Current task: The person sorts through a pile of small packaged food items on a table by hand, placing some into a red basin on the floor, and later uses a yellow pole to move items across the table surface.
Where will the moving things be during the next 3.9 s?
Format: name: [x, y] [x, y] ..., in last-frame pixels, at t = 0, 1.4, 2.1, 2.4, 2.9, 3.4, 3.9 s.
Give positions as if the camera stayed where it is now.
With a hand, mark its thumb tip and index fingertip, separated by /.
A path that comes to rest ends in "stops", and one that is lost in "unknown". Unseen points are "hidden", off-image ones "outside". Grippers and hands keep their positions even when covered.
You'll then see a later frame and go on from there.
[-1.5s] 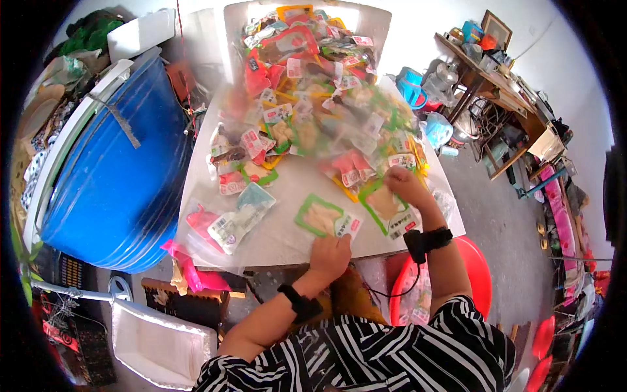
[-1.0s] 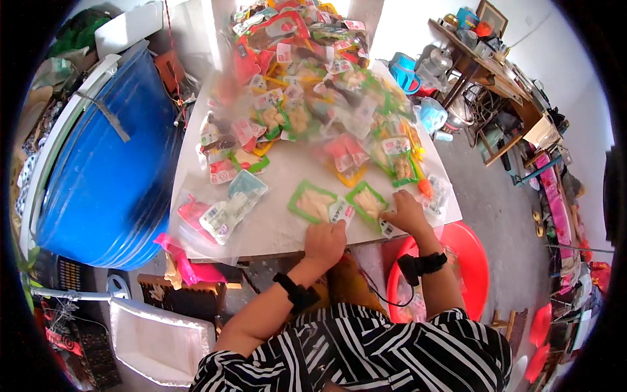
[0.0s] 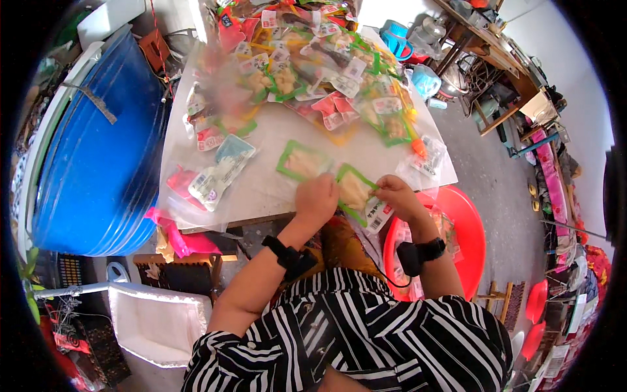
green-edged snack packet: [307, 165] [312, 166] [315, 171] [351, 186] [451, 236] [444, 239] hidden
green-edged snack packet: [361, 197] [289, 182] [290, 189] [338, 211] [437, 249] [442, 251] hidden
clear plastic bag: [302, 171] [300, 177] [306, 183] [352, 204] [443, 240] [441, 242] [446, 252]
left hand: [334, 183]/[329, 187] [327, 204]/[325, 196] [319, 224]/[320, 221] [342, 254]/[344, 243] [299, 257]/[298, 247] [282, 260]/[279, 253] [280, 257]/[277, 250]
right hand: [375, 193]/[376, 191] [331, 202]/[328, 200] [327, 205]/[324, 212] [363, 217]/[367, 223] [427, 255]/[424, 256] [436, 259]/[437, 257] [461, 282]/[462, 281]

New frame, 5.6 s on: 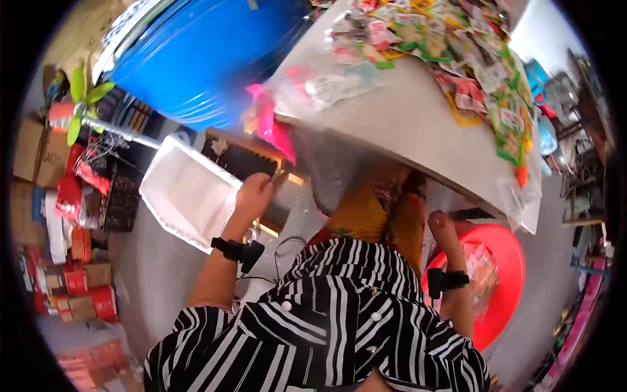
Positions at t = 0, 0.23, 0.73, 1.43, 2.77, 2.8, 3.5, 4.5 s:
clear plastic bag: hidden hidden hidden [190, 190] [414, 135] [411, 135] [414, 128] [409, 118]
left hand: [270, 187]/[268, 182] [213, 194]/[208, 189] [199, 214]/[197, 215] [185, 198]/[178, 199] [413, 140]/[408, 140] [412, 139]/[407, 140] [402, 127]/[399, 129] [402, 133]/[398, 133]
right hand: [431, 221]/[431, 218] [422, 222]/[422, 218] [417, 221]/[418, 218] [413, 217]/[412, 211] [418, 137]/[417, 133] [417, 138]/[418, 132] [424, 135]/[418, 143] [443, 115]/[445, 117]

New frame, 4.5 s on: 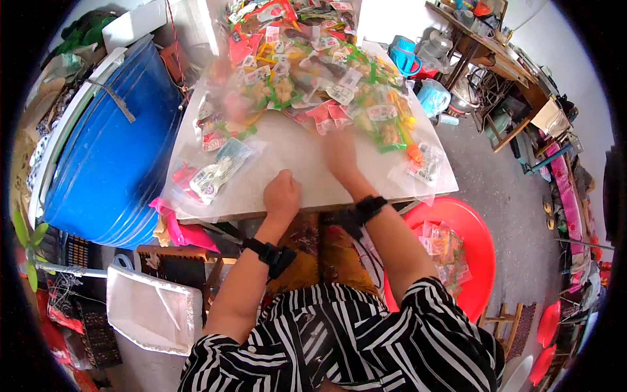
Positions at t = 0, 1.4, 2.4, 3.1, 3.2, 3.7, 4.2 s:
clear plastic bag: [292, 165] [290, 166] [298, 168] [306, 167] [304, 165] [295, 164] [298, 163]
red snack packet: [324, 118] [346, 179] [342, 175] [312, 164] [304, 158] [294, 158] [299, 157]
red snack packet: [338, 114] [338, 114] [338, 114] [338, 114] [338, 114] [329, 125] [360, 140]
left hand: [292, 181]/[289, 182] [312, 185]/[307, 173] [320, 189]/[318, 183] [322, 190]/[326, 180] [321, 190]/[326, 180] [318, 196]/[316, 189] [321, 195]/[317, 194]
right hand: [322, 144]/[326, 144] [376, 181]/[372, 181] [361, 183]/[363, 187] [328, 188]/[326, 189] [324, 187]/[322, 188] [321, 143]/[328, 135] [366, 149]/[365, 147]

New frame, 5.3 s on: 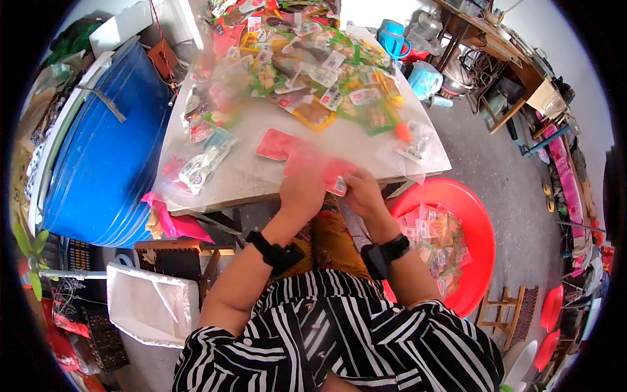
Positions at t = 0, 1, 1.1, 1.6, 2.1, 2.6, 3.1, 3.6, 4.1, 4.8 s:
clear plastic bag: [287, 157] [285, 166] [285, 166] [320, 191] [434, 238] [431, 240] [457, 255] stops
red snack packet: [285, 148] [291, 150] [291, 149] [319, 175] [436, 228] [435, 236] hidden hidden hidden hidden
red snack packet: [321, 172] [278, 165] [277, 165] [311, 190] [428, 242] [426, 246] hidden hidden hidden hidden
left hand: [322, 180]/[314, 181] [306, 207]/[308, 193] [302, 203]/[305, 192] [306, 230]/[305, 217] [281, 247]/[280, 236] [274, 250]/[274, 240] [274, 251]/[273, 240] [248, 260]/[244, 252] [171, 313]/[160, 310] [172, 305]/[173, 311]
right hand: [343, 178]/[340, 175] [322, 203]/[320, 204] [321, 204]/[319, 205] [333, 186]/[329, 190] [427, 246]/[422, 249] [447, 240]/[445, 241] [457, 307]/[455, 310] [400, 216]/[401, 216] [352, 222]/[352, 220] [350, 223]/[350, 219]

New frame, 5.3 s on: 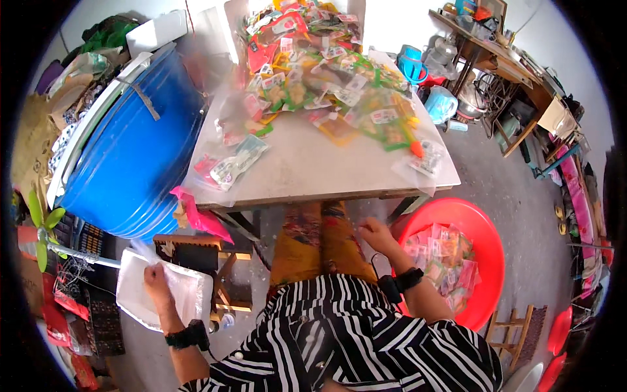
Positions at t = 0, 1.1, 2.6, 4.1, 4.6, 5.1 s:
clear plastic bag: [148, 256] [314, 178] [296, 161] [293, 160] [290, 160] [299, 158]
yellow-edged snack packet: [334, 127] [334, 127] [334, 128] [332, 160] [333, 159] [347, 173]
left hand: [158, 267]/[160, 271] [309, 184]/[311, 188] [306, 185]/[304, 176] [295, 180]/[291, 170] [303, 177]/[299, 168] [314, 175]/[312, 168]
right hand: [358, 231]/[359, 227] [319, 178]/[315, 178] [329, 136]/[329, 133] [341, 179]/[343, 175] [341, 173]/[349, 169] [368, 183]/[369, 177]

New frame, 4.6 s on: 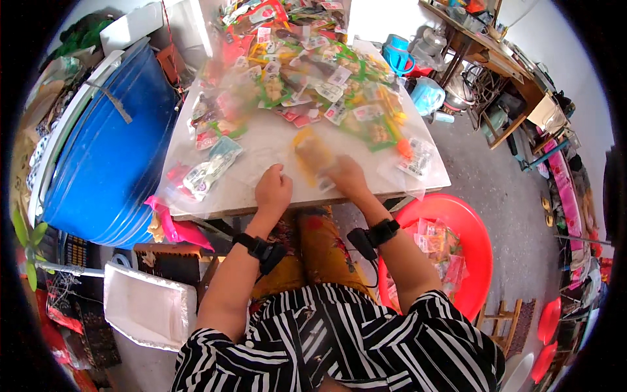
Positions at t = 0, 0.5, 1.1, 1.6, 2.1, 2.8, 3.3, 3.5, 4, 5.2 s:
clear plastic bag: [268, 163] [278, 161] [283, 170] [292, 165] [291, 173] [291, 173] [291, 173] [291, 173] [291, 173] [287, 168]
yellow-edged snack packet: [315, 160] [332, 176] [297, 170] [292, 162] [293, 166] [293, 166] [293, 166] [293, 166] [293, 166] [287, 160]
yellow-edged snack packet: hidden hidden hidden hidden hidden [238, 103] [275, 142] [290, 156] [349, 233] [345, 189]
left hand: [283, 177]/[280, 168] [296, 175]/[293, 167] [306, 186]/[308, 179] [316, 190]/[317, 181] [247, 129]/[245, 126] [250, 120]/[249, 119] [240, 126]/[245, 124] [267, 151]/[272, 149] [324, 271]/[327, 267] [308, 179]/[305, 178]
right hand: [324, 172]/[333, 167] [353, 183]/[354, 177] [327, 184]/[324, 176] [330, 176]/[330, 169] [340, 178]/[340, 172] [338, 180]/[338, 173] [342, 170]/[339, 169] [351, 172]/[336, 178] [384, 208]/[357, 210] [366, 197]/[366, 184]

